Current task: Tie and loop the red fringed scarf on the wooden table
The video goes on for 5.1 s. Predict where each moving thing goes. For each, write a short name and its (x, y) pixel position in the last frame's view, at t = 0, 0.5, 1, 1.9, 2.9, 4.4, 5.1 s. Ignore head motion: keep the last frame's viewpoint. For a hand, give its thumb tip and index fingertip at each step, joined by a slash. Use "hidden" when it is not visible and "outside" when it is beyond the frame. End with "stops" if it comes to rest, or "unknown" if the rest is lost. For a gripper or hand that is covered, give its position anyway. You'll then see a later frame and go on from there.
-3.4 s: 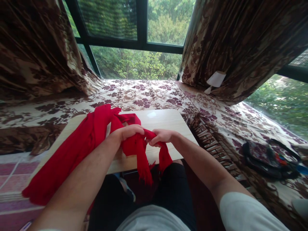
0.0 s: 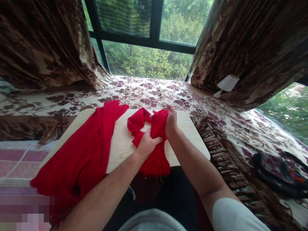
red fringed scarf: (153, 133) (146, 135) (147, 131) (151, 137) (151, 141) stops
left hand: (163, 138)/(159, 129) (130, 113)/(132, 109) (132, 89)/(132, 85) (146, 139)/(144, 131) (144, 148)/(150, 144) (146, 147)/(150, 142) (140, 124)/(133, 115)

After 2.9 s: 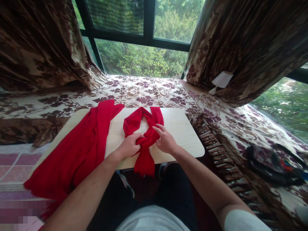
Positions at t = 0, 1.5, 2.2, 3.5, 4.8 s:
left hand: (139, 146)/(146, 142) (141, 144)/(146, 140) (136, 122)/(128, 114) (141, 129)/(140, 124) unknown
right hand: (159, 140)/(151, 128) (146, 136)/(147, 133) (149, 118)/(149, 115) (146, 129)/(145, 122) (145, 129)/(145, 129)

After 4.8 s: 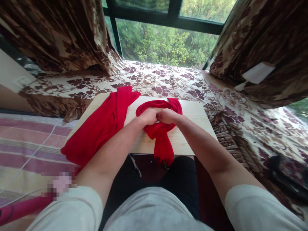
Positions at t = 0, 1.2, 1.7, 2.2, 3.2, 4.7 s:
red fringed scarf: (159, 127) (163, 135) (161, 135) (163, 139) (161, 135) (156, 137)
right hand: (160, 119)/(160, 119) (175, 120)/(173, 121) (176, 120)/(175, 117) (168, 105)/(173, 106) (162, 107)/(155, 106) (182, 119)/(179, 119)

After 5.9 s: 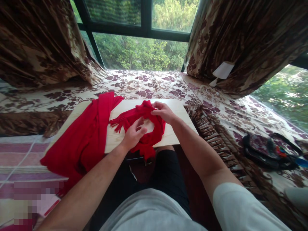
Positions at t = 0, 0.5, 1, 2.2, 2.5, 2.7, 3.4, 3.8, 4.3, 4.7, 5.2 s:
red fringed scarf: (145, 128) (131, 132) (128, 133) (126, 123) (125, 125) (124, 124) (129, 121) (130, 122) (134, 125) (138, 125) (139, 123)
left hand: (147, 127)/(145, 118) (105, 110)/(109, 114) (99, 124)/(89, 123) (115, 112)/(113, 113) unknown
right hand: (151, 113)/(152, 110) (152, 128)/(151, 124) (150, 117)/(147, 113) (150, 104)/(150, 100) (154, 108)/(155, 104) (142, 115)/(144, 117) (129, 118)/(130, 120) (138, 118)/(144, 118) (141, 119)/(142, 117) (145, 112)/(146, 112) (144, 115)/(143, 116)

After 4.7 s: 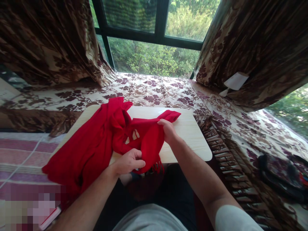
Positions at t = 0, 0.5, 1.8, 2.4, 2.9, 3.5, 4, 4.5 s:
red fringed scarf: (148, 139) (151, 137) (158, 139) (158, 142) (158, 140) (158, 144) (159, 143) (154, 144)
left hand: (148, 162)/(144, 165) (140, 125)/(147, 128) unknown
right hand: (157, 123)/(157, 124) (158, 129)/(156, 130) (165, 120)/(165, 119) (166, 118)/(161, 123) (172, 121)/(167, 117) (158, 129)/(160, 130) (159, 123)/(160, 123) (165, 128)/(163, 127)

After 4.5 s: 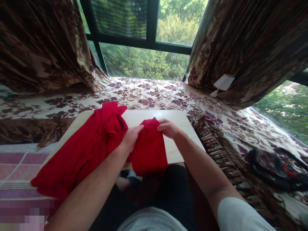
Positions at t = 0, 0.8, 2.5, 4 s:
red fringed scarf: (149, 146) (146, 145) (124, 124) (139, 146)
left hand: (145, 125)/(146, 127) (127, 120)/(126, 121) (96, 86)/(112, 70) (117, 99)/(127, 111)
right hand: (159, 130)/(157, 129) (160, 132)/(158, 131) (142, 121)/(132, 127) (137, 118)/(137, 119)

